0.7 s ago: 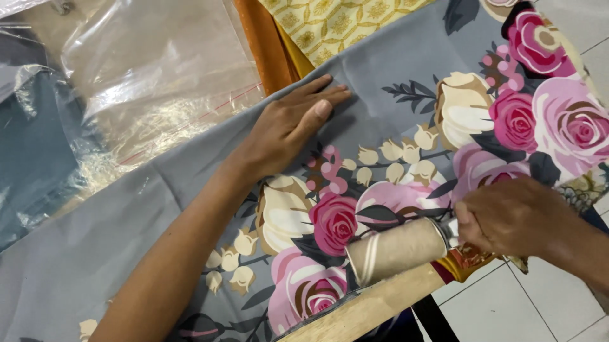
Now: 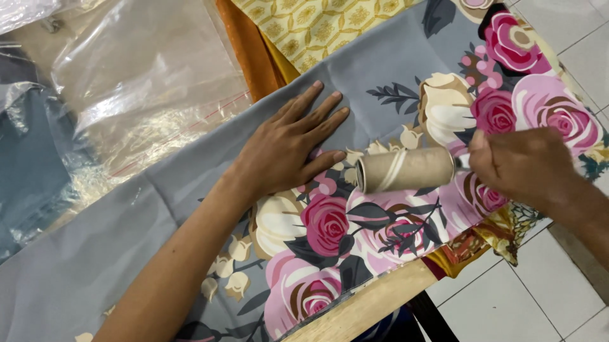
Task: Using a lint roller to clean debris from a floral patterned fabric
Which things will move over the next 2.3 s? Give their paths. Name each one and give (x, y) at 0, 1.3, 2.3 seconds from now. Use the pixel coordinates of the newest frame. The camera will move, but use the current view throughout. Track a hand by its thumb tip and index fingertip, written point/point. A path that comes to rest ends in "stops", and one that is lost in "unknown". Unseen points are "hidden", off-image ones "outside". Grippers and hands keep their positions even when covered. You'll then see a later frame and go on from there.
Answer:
beige lint roller: (409, 169) (476, 241) (500, 211)
right hand: (478, 144)/(500, 168) (532, 191)/(577, 211) (551, 200)/(581, 218)

